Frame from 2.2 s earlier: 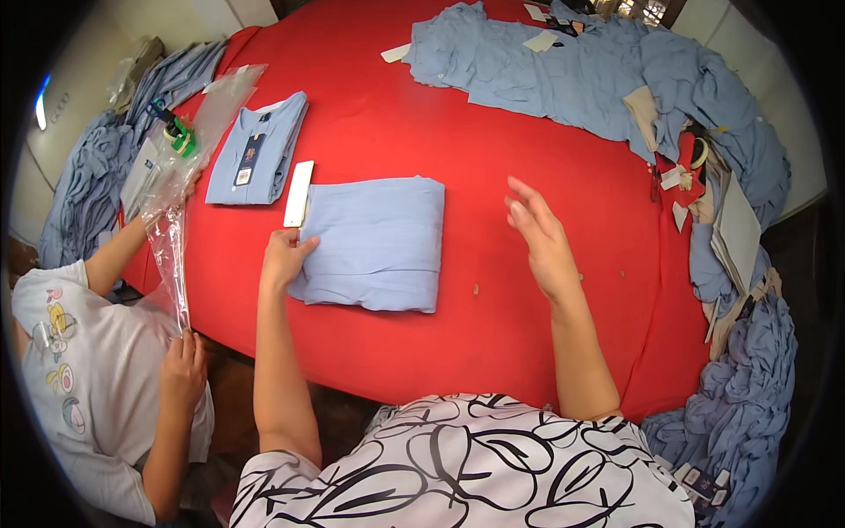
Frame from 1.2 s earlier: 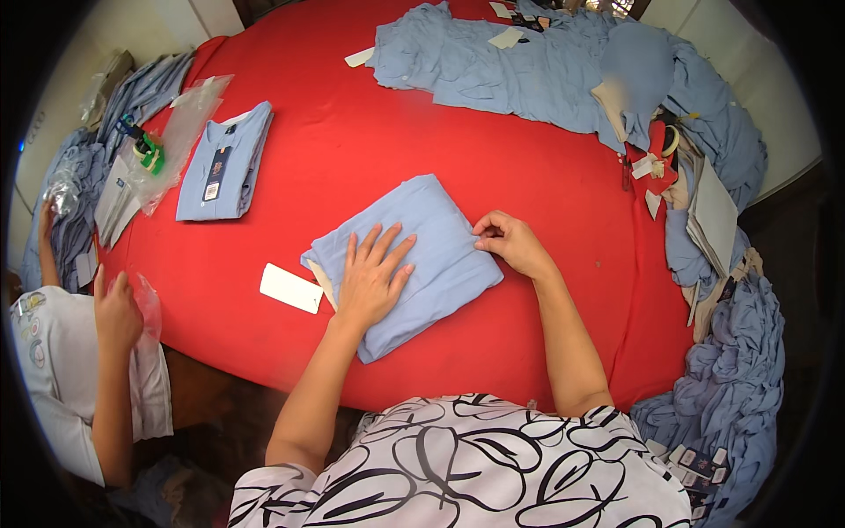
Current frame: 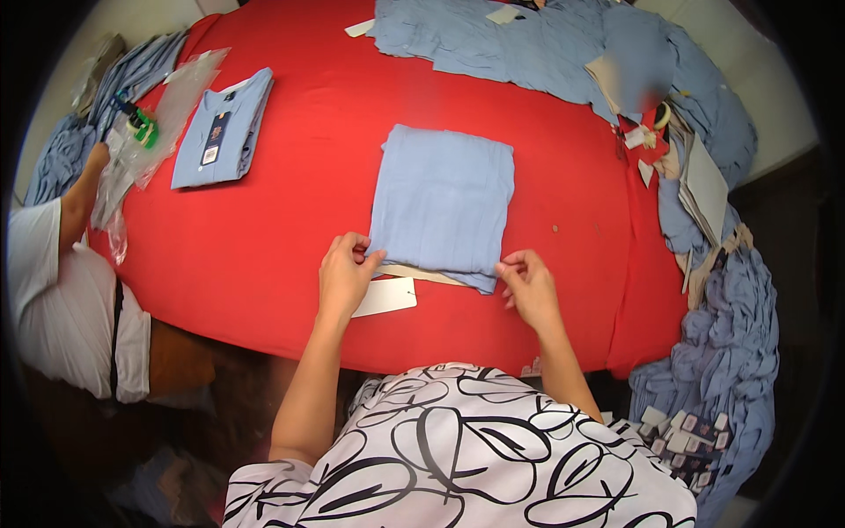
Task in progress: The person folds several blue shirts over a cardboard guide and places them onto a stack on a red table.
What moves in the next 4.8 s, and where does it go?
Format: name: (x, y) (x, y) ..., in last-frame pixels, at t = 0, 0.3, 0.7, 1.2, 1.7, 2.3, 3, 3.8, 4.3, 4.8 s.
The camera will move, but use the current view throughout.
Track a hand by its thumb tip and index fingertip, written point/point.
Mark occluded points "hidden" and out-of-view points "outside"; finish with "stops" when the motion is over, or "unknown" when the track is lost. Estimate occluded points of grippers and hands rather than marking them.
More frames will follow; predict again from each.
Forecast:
light blue shirt with tags: (442, 205) (442, 206) (441, 204) (432, 222) (413, 234) (274, 150) (225, 111) stops
light blue shirt with tags: (502, 42) (502, 42) (502, 42) (502, 42) (502, 42) (502, 42) (487, 40) (431, 229) (417, 49) (503, 38)
left hand: (382, 252)/(366, 246) (382, 252)/(365, 259) (379, 253)/(357, 253) (337, 216)/(335, 192) (375, 153)/(374, 146) (245, 91)/(247, 84) (309, 53)/(323, 70) (286, 366)/(281, 354) (51, 272)/(37, 243) unknown
right hand: (498, 265)/(505, 258) (489, 270)/(491, 276) (490, 271)/(505, 268) (549, 252)/(536, 230) (482, 172)/(483, 175) (326, 84)/(325, 79) (420, 96)/(420, 88) (397, 127)/(372, 101) outside unknown

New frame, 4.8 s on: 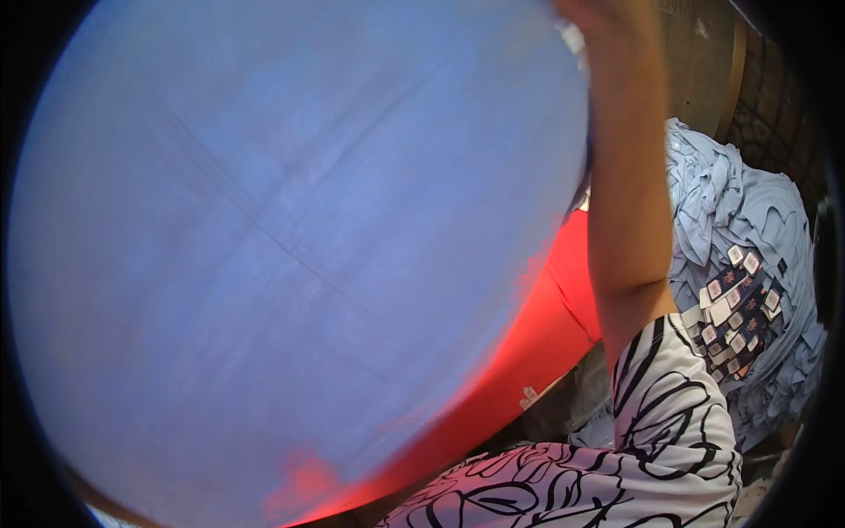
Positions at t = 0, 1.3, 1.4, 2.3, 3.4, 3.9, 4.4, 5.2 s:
light blue shirt with tags: (304, 251) (387, 343) (384, 344) (379, 344) (373, 375) (387, 363) (397, 350) (411, 332)
cardboard folding sheet: (559, 133) (559, 133) (559, 133) (559, 133) (559, 133) (559, 133) (559, 133) (571, 115)
right hand: outside (427, 199)/(442, 174) (432, 197)/(449, 173) (429, 189)/(453, 171) (557, 342)/(557, 329) (488, 296)/(491, 268) (412, 233)/(416, 211) (551, 124)/(558, 124)

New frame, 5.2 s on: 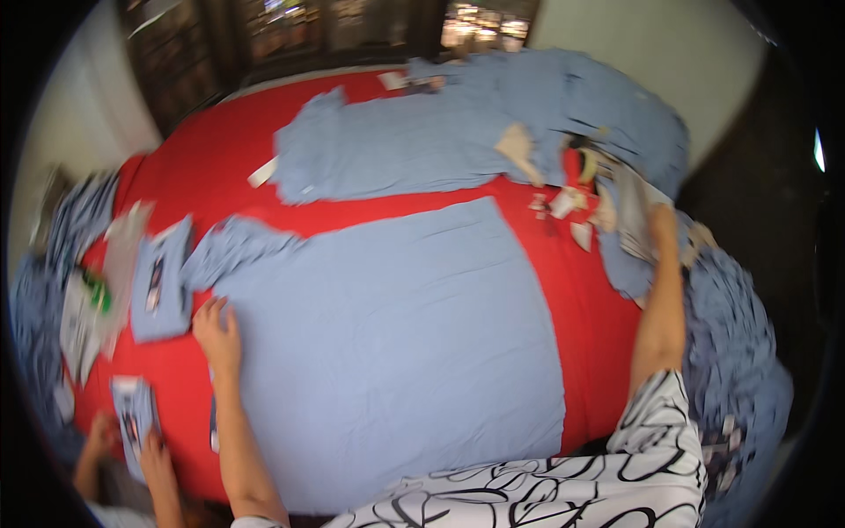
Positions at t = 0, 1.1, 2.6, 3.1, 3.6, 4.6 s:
light blue shirt with tags: (389, 346) (357, 369) (354, 396) (373, 403) (379, 406) (360, 415)
cardboard folding sheet: (643, 209) (257, 398) (204, 412) stops
left hand: (211, 327)/(202, 315) (220, 462)/(201, 452) (256, 402)/(228, 377) (249, 408)/(240, 412) (252, 421)/(242, 392) (274, 422)/(246, 402)
right hand: (621, 204)/(624, 206) (275, 327)/(259, 322) (254, 422)/(247, 398) (490, 280)/(487, 272) (473, 305)/(480, 276) (443, 342)/(446, 330)

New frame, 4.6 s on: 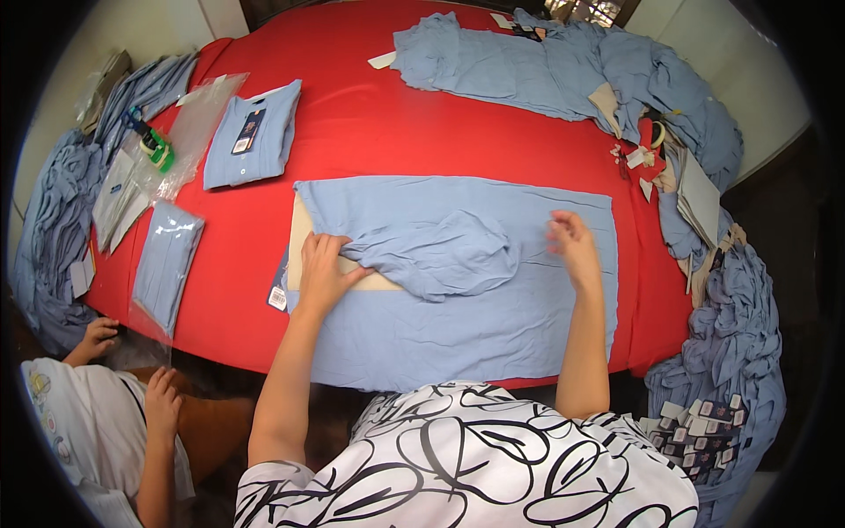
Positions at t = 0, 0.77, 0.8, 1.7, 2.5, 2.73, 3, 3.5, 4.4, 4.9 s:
light blue shirt with tags: (456, 277) (457, 281) (458, 283) (457, 235) (443, 230) (433, 227) (428, 229) (448, 229) (455, 231) (418, 228)
left hand: (365, 270)/(346, 242) (332, 251)/(334, 240) (326, 242)/(335, 241) (313, 222)/(313, 211) (315, 221)/(315, 210) (322, 228)/(319, 209) (334, 229)/(327, 206) (319, 223)/(329, 207) (487, 264)/(488, 227) (430, 227)/(437, 192)
right hand: (550, 225)/(551, 219) (397, 395)/(387, 379) (392, 402)/(383, 389) (601, 263)/(605, 263) (584, 204)/(607, 198) (452, 125)/(434, 107) (412, 116)/(397, 108) (509, 255)/(499, 251) (598, 263)/(618, 259) (498, 252)/(503, 239)

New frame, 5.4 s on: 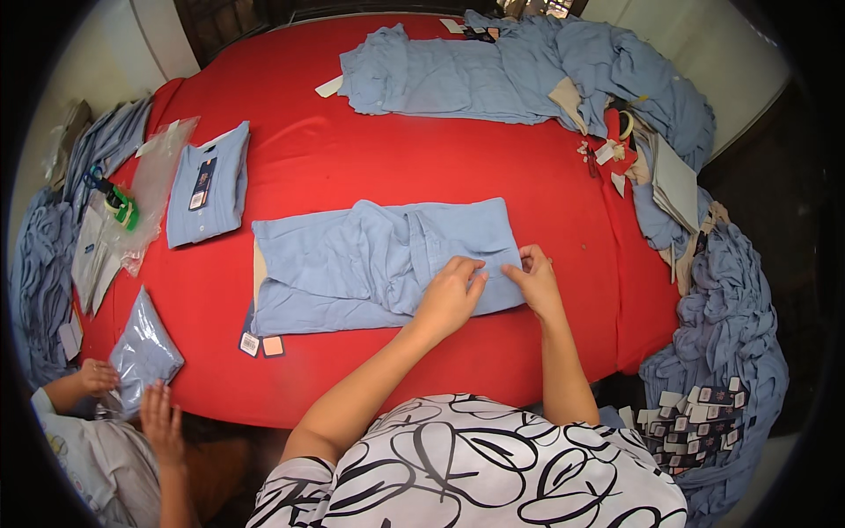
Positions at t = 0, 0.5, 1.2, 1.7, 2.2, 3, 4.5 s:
light blue shirt with tags: (383, 264) (390, 265) (354, 269) (311, 276) (423, 272) (452, 256) (442, 263)
left hand: (482, 277)/(479, 264) (493, 306)/(508, 290) (459, 240)/(441, 225) (262, 273)/(245, 270) (385, 305)/(379, 319) (406, 310)/(393, 308) (395, 316)/(383, 330)
right hand: (506, 263)/(515, 258) (513, 225)/(510, 226) (486, 293)/(472, 288) (451, 258)/(441, 238) (419, 227)/(429, 191) (500, 213)/(511, 211) (494, 307)/(499, 317)

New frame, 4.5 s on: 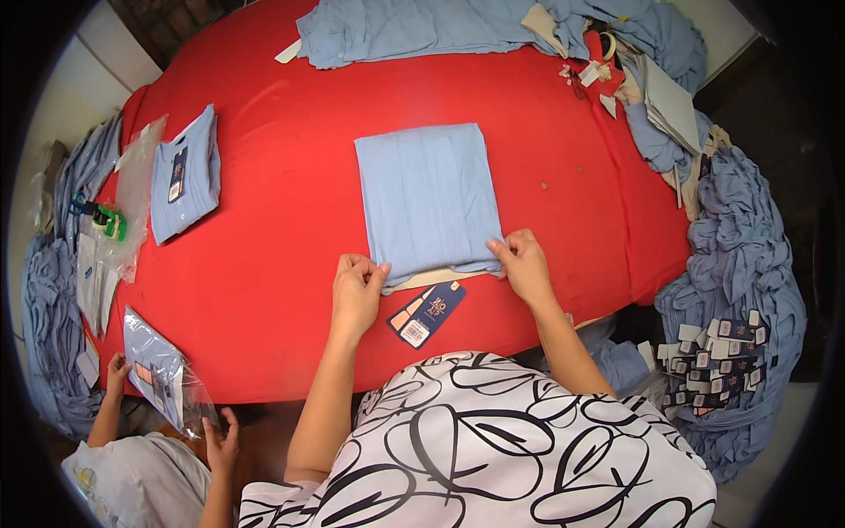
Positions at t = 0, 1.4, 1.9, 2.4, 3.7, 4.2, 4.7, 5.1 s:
light blue shirt with tags: (428, 202) (335, 237) (257, 122) (241, 115) stops
light blue shirt with tags: (416, 26) (416, 26) (416, 26) (415, 16) (516, 308) (556, 493) (481, 191) (469, 204)
left hand: (384, 264)/(376, 281) (267, 186)/(261, 180) (209, 81)/(209, 76) (332, 105)/(355, 117) (389, 387)/(379, 381) (204, 455)/(197, 444) (321, 97)/(285, 38) (343, 318)/(318, 305)
right hand: (491, 242)/(498, 253) (372, 149)/(373, 150) (296, 51)/(302, 39) (395, 96)/(400, 95) (531, 193)/(521, 180) (780, 364)/(781, 356) (600, 79)/(617, 62) (601, 222)/(613, 206)

